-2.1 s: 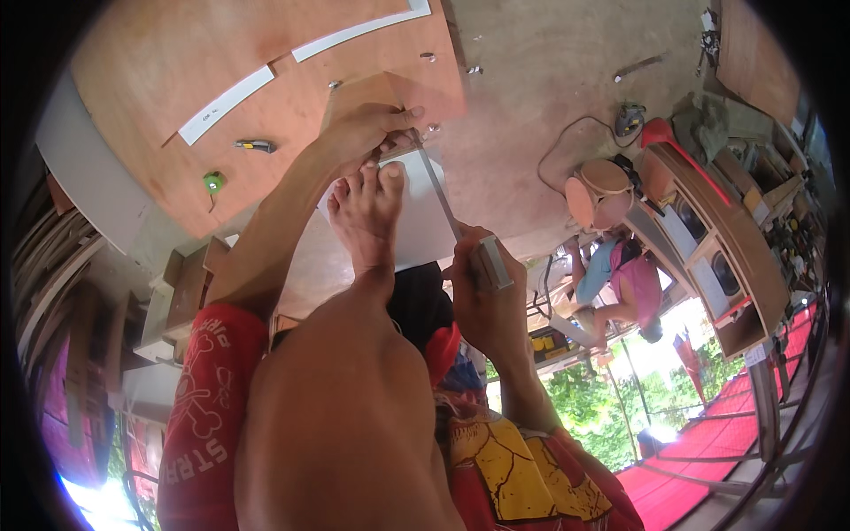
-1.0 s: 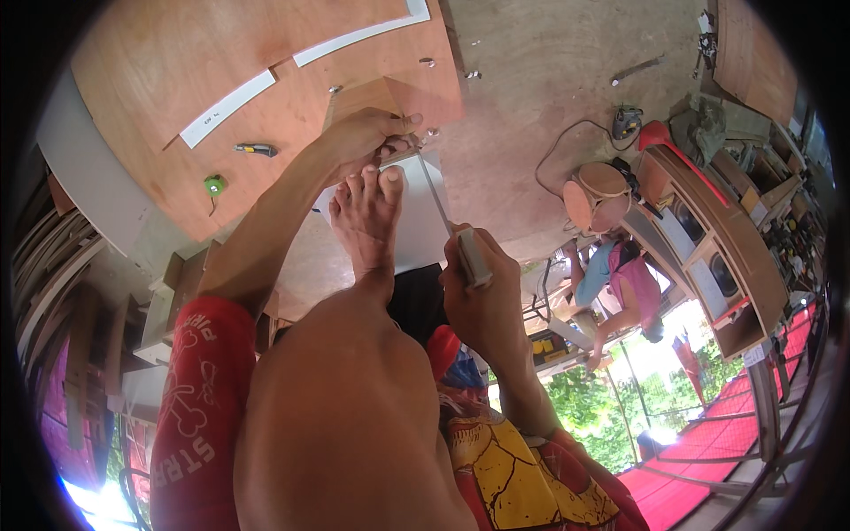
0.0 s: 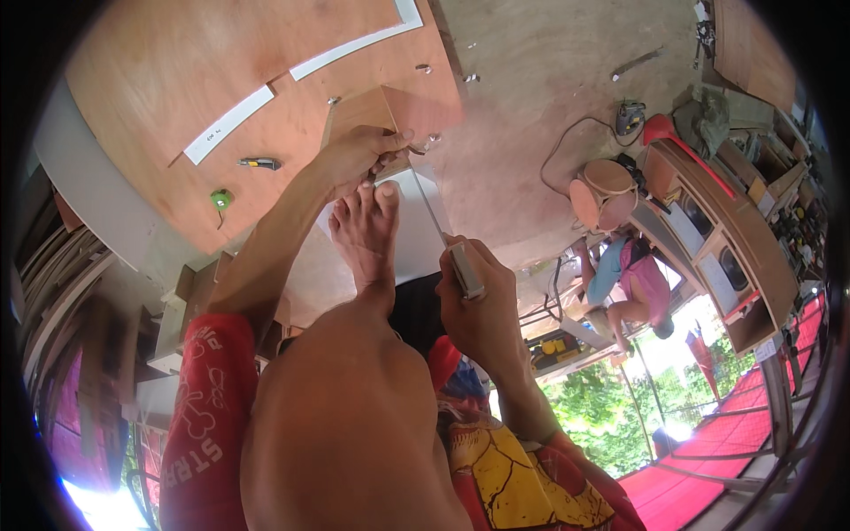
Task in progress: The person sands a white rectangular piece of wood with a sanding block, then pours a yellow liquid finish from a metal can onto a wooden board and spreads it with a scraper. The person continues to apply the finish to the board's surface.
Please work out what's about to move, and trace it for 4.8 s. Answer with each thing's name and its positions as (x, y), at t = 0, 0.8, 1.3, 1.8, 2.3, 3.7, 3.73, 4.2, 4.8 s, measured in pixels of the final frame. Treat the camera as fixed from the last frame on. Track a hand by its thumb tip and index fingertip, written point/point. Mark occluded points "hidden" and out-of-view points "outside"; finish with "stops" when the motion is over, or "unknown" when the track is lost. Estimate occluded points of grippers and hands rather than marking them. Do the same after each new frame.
metal try square: (441, 235) (427, 234) (432, 224) (425, 205) (441, 215) (420, 182) (420, 184) (429, 193) (425, 205)
left hand: (415, 130)/(403, 158) (410, 128)/(411, 149) (409, 129)/(388, 154) (403, 113)/(391, 133) (400, 116)/(406, 131) (390, 98)/(403, 103) (391, 100)/(403, 103) (402, 115)/(404, 117) (398, 116)/(408, 119)
right hand: (449, 259)/(449, 259) (428, 289)/(423, 261) (440, 263)/(433, 241) (429, 229)/(427, 221) (448, 252)/(449, 243) (430, 231)/(429, 221) (431, 232)/(431, 224) (441, 248)/(440, 213) (434, 243)/(429, 219)

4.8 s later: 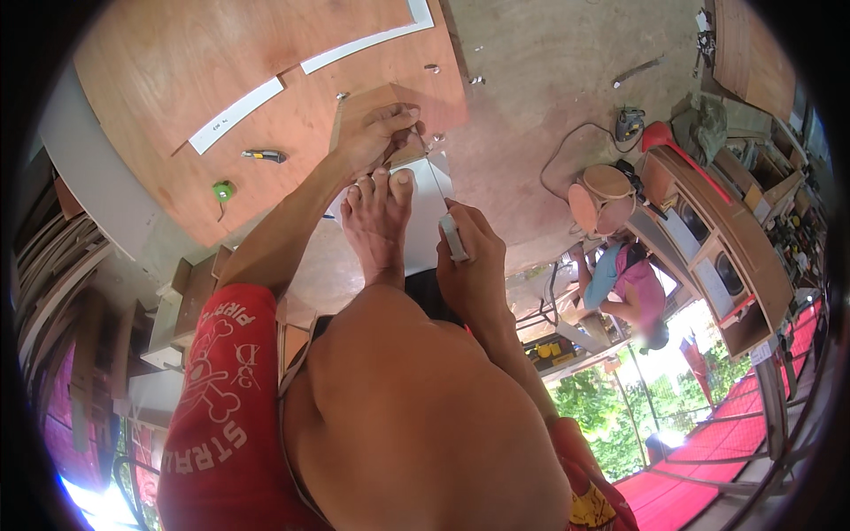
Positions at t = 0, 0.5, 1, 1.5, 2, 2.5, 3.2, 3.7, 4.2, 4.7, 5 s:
metal try square: (440, 192) (433, 182) (445, 180) (440, 192) (425, 170) (430, 172) (421, 198) (422, 194) (431, 211) (433, 207) (433, 218)
left hand: (411, 109)/(419, 114) (409, 100)/(419, 106) (412, 101)/(413, 113) (402, 108)/(407, 119) (393, 109)/(398, 118) (393, 109)/(386, 93) (410, 170)/(408, 165) (411, 170)/(408, 168) (418, 182)/(410, 181) (419, 189)/(415, 187) (425, 192)/(418, 192)
right hand: (446, 230)/(443, 206) (437, 224)/(437, 193) (452, 223)/(456, 221) (439, 238)/(445, 218) (420, 236)/(432, 208) (416, 241)/(429, 224) (412, 258)/(427, 242) (411, 256)/(426, 236) (427, 277)/(440, 256) stops

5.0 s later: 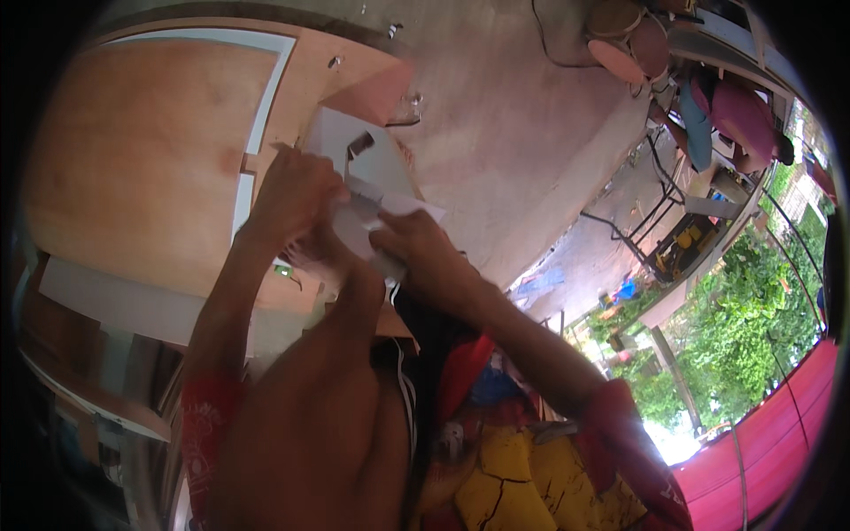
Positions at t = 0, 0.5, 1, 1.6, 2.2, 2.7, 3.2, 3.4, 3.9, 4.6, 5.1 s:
metal try square: (359, 202) (384, 211) (413, 214) (514, 205) (342, 210) (362, 217) (408, 222) (415, 221) (473, 204) (513, 257) (541, 227)
left hand: (336, 184)/(333, 188) (372, 202)/(358, 201) (403, 234)/(392, 203) (415, 251)/(397, 197) (332, 207)/(321, 173) (360, 217)/(341, 196) (398, 219)/(380, 196) (410, 222)/(389, 201) (410, 157)/(408, 124) (168, 209)/(160, 167) (517, 228)/(525, 197)
right hand: (392, 259)/(379, 241) (413, 263)/(413, 251) (446, 263)/(437, 254) (527, 241)/(524, 235) (364, 277)/(351, 253) (397, 270)/(386, 253) (430, 280)/(428, 270) (444, 266)/(443, 254) (486, 246)/(482, 233) (504, 267)/(504, 266) (546, 239)/(547, 234)

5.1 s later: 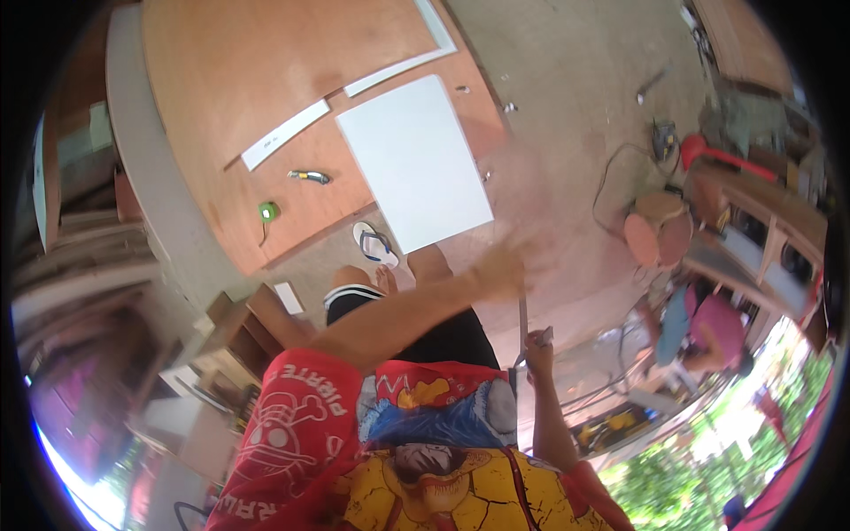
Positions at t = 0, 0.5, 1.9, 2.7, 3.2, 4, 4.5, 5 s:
metal try square: (526, 325) (483, 333) (319, 474) (287, 395) hidden hidden hidden hidden
dark gray sanding block: hidden hidden (209, 406) (209, 406) (202, 377) (483, 316) (506, 207) (478, 133)
left hand: (535, 288)/(556, 266) (369, 342)/(366, 336) (320, 471)/(336, 465) (300, 390)/(299, 394) (341, 423)/(341, 419) (351, 198)/(325, 179) (421, 132)/(389, 103) (430, 134)/(411, 103)
right hand: (525, 338)/(527, 334) (499, 357)/(507, 350) (453, 193)/(414, 170) (210, 386)/(206, 366) (223, 363)/(217, 353) (489, 287)/(496, 262) (490, 188)/(492, 161) (468, 122)/(464, 106)

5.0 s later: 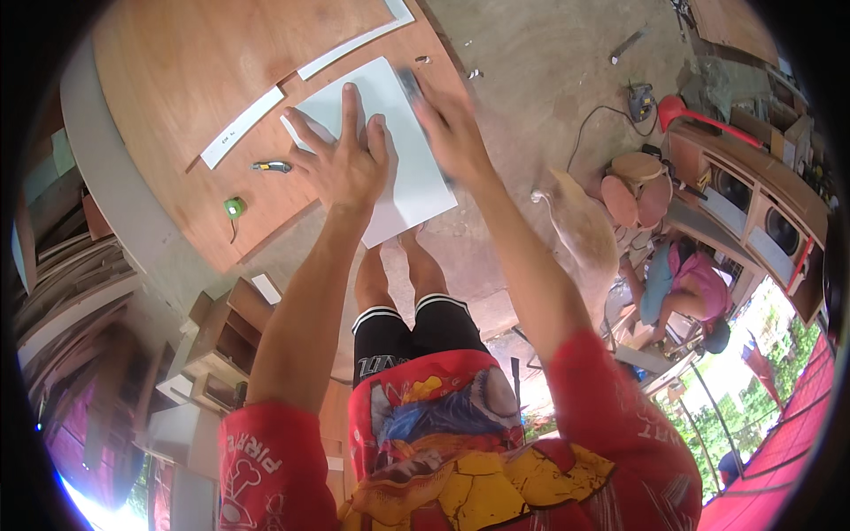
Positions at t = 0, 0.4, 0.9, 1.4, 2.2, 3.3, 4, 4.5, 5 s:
dark gray sanding block: (425, 117) (429, 126) (396, 41) (407, 79) (437, 100) (462, 310) (259, 271) (317, 198) (268, 131)
left hand: (377, 119)/(353, 88) (378, 126)/(360, 94) (383, 123)/(367, 91) (381, 121)/(369, 88) (385, 115)/(368, 86) (387, 127)/(386, 79) (284, 249)/(269, 215) (343, 187)/(314, 165) (305, 126)/(280, 108)
right hand: (416, 102)/(412, 83) (426, 119)/(422, 100) (400, 51)/(400, 29) (411, 75)/(408, 51) (419, 86)/(412, 69) (473, 298)/(477, 284) (282, 279)/(279, 238) (351, 83)/(366, 51) (346, 81)/(361, 54)

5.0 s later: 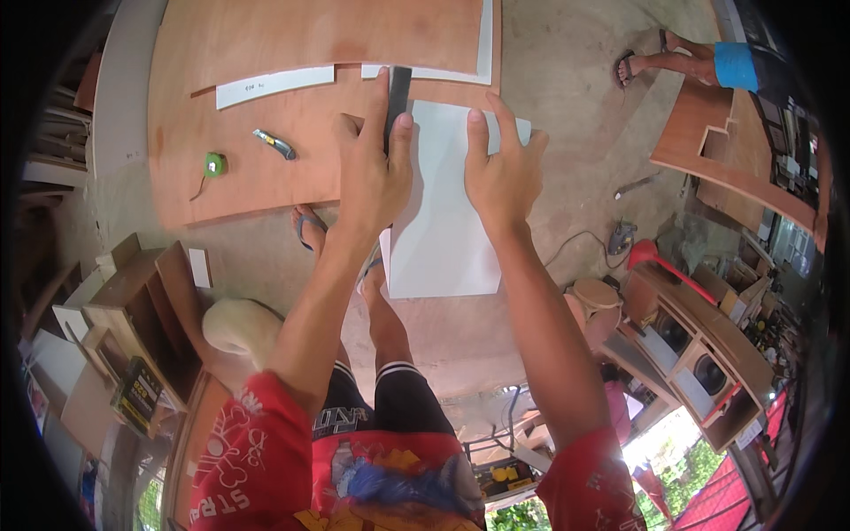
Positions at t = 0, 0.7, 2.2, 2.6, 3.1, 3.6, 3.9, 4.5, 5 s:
dark gray sanding block: (396, 117) (384, 166) (507, 124) (509, 127) (464, 119) (342, 72) (541, 137) (285, 196) (430, 344)
left hand: (403, 137)/(381, 98) (392, 192)/(376, 154) (517, 123)/(528, 120) (518, 133)/(533, 124) (468, 124)/(490, 116) (341, 76)/(373, 62) (537, 139)/(554, 133) (294, 152)/(299, 130) (471, 294)/(471, 267)
right hand: (471, 121)/(491, 105) (467, 121)/(486, 112) (473, 172)/(515, 174) (470, 173)/(511, 171) (475, 174)/(514, 177) (475, 175)/(513, 177) (485, 172)/(518, 178) (461, 154)/(513, 156) (412, 342)/(458, 337)

